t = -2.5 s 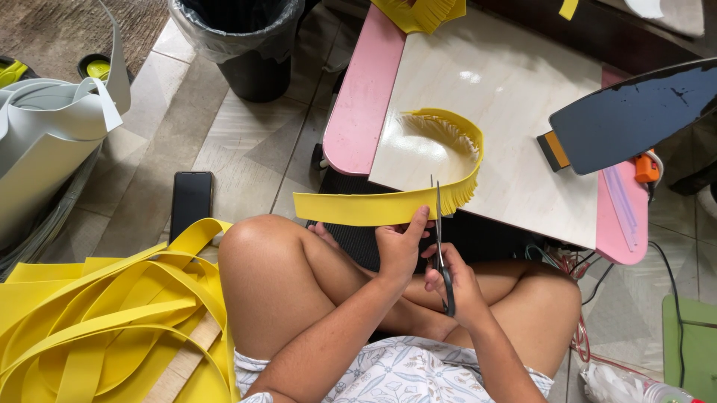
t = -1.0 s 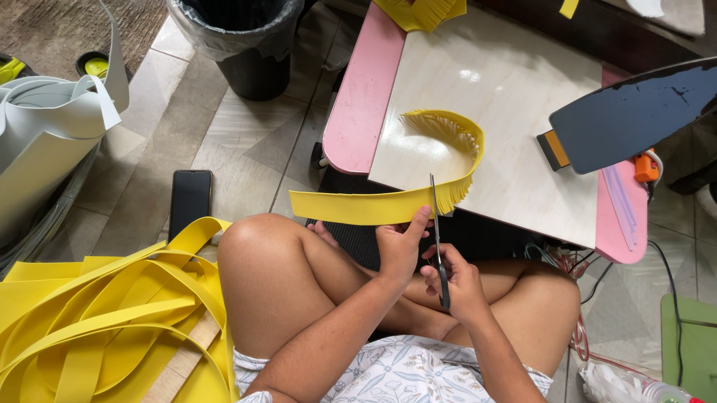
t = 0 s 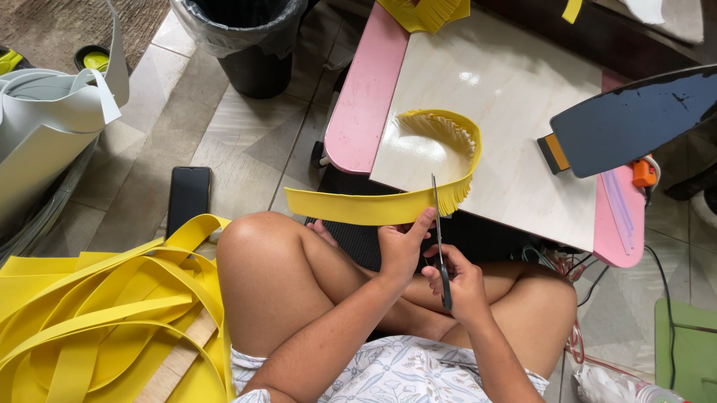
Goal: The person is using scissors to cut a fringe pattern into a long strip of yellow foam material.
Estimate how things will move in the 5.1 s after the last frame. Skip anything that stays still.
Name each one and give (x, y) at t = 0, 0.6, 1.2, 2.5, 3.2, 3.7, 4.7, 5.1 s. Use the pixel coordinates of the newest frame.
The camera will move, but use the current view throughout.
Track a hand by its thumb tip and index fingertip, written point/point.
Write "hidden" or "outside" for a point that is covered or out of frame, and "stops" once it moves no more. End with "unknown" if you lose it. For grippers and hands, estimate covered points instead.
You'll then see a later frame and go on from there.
left hand: (433, 211)/(425, 210) (430, 219)/(421, 212) (424, 218)/(402, 202) (425, 213)/(428, 228) (419, 203)/(418, 207) stops
right hand: (423, 269)/(427, 256) (450, 268)/(428, 267) (437, 271)/(431, 265) (426, 252)/(423, 247) (432, 265)/(423, 252) (424, 262)/(425, 255) stops

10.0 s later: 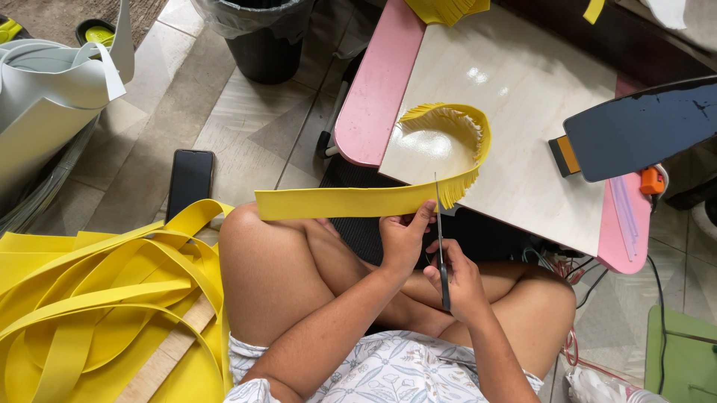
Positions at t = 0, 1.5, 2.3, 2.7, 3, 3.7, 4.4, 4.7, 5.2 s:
left hand: (432, 203)/(427, 204) (420, 190)/(415, 191) stops
right hand: (424, 266)/(430, 252) (438, 267)/(429, 255) (429, 263)/(429, 259) stops

